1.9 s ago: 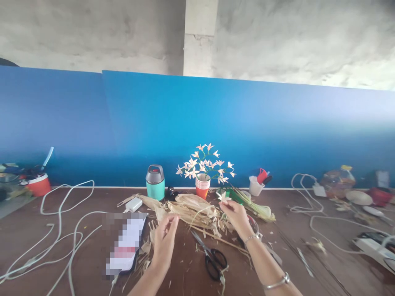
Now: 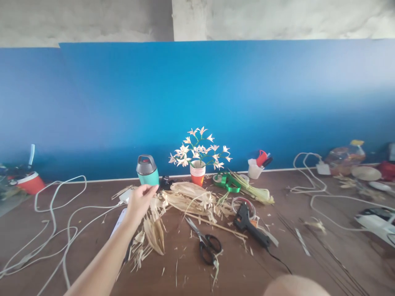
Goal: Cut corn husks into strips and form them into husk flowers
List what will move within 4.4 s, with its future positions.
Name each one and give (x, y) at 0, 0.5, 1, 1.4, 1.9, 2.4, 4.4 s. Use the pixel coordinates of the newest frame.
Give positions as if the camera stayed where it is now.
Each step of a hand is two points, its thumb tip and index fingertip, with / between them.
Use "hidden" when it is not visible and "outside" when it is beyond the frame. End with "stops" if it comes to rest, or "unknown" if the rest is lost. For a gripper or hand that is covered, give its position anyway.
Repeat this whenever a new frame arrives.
black-handled scissors: (203, 240) (201, 238) (199, 234) (208, 237) (192, 195) (187, 209) (171, 239)
dried corn husk: (154, 232) (154, 232) (154, 213) (141, 193) (168, 215) (172, 214) hidden
left hand: (159, 187)/(157, 194) (153, 214)/(161, 214) (156, 205)/(157, 207) (147, 184)/(150, 177) (175, 206)/(181, 203) (177, 214)/(177, 209) unknown

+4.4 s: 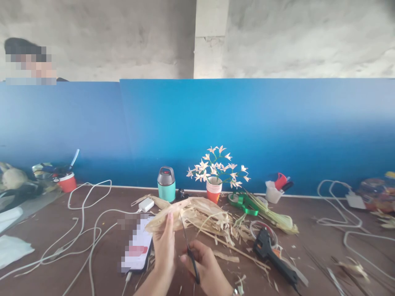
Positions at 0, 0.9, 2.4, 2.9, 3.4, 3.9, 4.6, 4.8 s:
black-handled scissors: (190, 254) (195, 246) (200, 244) (200, 243) (199, 242) (200, 243) stops
dried corn husk: hidden (174, 221) (180, 215) stops
right hand: (180, 256)/(183, 256) (183, 245)/(187, 245) (192, 246)/(191, 247) (192, 245)/(192, 246) (191, 246)/(192, 247) (190, 250)/(194, 249) (192, 249)/(195, 249) (193, 250)/(197, 251)

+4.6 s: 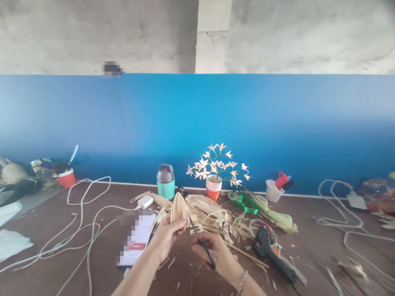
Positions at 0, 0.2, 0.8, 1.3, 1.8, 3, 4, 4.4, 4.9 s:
black-handled scissors: (201, 242) (201, 242) (205, 240) (206, 249) (205, 248) (205, 246) stops
left hand: (189, 220)/(186, 219) (188, 221)/(186, 219) (186, 223)/(186, 218) (185, 219)/(185, 210) (187, 220)/(187, 212) (187, 219)/(183, 206) (189, 219)/(184, 208) (179, 210)/(180, 202) (182, 212)/(182, 205)
right hand: (190, 246)/(194, 247) (192, 247)/(195, 248) (196, 247)/(199, 248) (195, 254)/(197, 252) (195, 253)/(196, 251) (196, 252)/(198, 254) stops

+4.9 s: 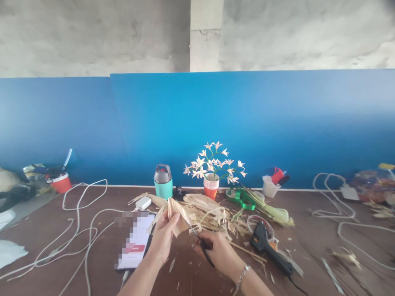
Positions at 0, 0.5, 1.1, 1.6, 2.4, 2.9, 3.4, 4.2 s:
dried corn husk: (178, 215) (178, 216) (180, 218) (181, 219) (182, 222) (171, 214) (174, 217) (178, 220)
left hand: (180, 212)/(180, 204) (180, 213)/(178, 205) (181, 215)/(180, 208) (183, 216)/(182, 209) (184, 217)/(183, 210) (173, 209)/(171, 204) (176, 212)/(176, 205) (182, 217)/(182, 213)
right hand: (198, 250)/(197, 251) (197, 249)/(197, 250) (194, 250)/(196, 250) (192, 250)/(195, 248) (191, 248)/(193, 249) (201, 257)/(201, 256) (199, 256)/(201, 255) (197, 254)/(199, 254)

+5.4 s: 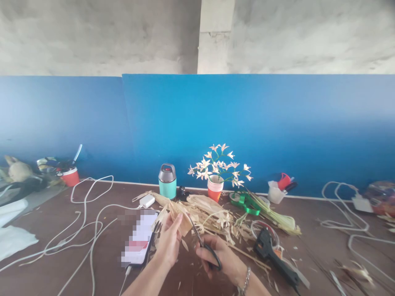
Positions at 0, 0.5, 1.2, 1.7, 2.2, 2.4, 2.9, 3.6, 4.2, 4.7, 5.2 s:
dried corn husk: (180, 219) (180, 219) (180, 219) (180, 218) (180, 217) (180, 217) (181, 216) (182, 216) (184, 213) (182, 211) (183, 210)
left hand: (183, 213)/(182, 209) (190, 218)/(188, 214) (190, 218)/(187, 213) (190, 218)/(187, 213) (190, 218)/(189, 211) (190, 219)/(188, 211) (189, 221)/(187, 210) (190, 223)/(189, 211) (190, 226)/(190, 214) (187, 219)/(185, 210) (188, 221)/(186, 209)
right hand: (196, 249)/(197, 252) (197, 249)/(198, 250) (197, 247)/(198, 250) (196, 247)/(199, 250) (195, 248)/(199, 251) (194, 249)/(199, 251) (196, 253)/(200, 252) (196, 253)/(200, 253) (198, 250)/(203, 251) (200, 257)/(201, 255) (199, 255)/(200, 254)

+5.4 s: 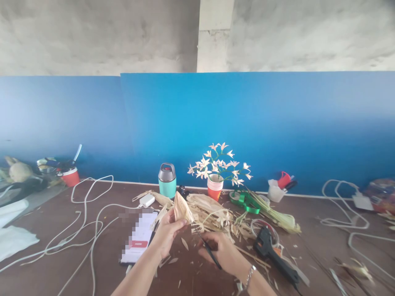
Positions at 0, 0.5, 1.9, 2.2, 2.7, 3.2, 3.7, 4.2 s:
left hand: (187, 220)/(185, 207) (188, 219)/(185, 208) (188, 221)/(187, 209) (188, 221)/(187, 209) (188, 217)/(187, 209) (184, 212)/(188, 213) stops
right hand: (201, 253)/(201, 253) (201, 251)/(200, 250) (203, 247)/(201, 250) stops

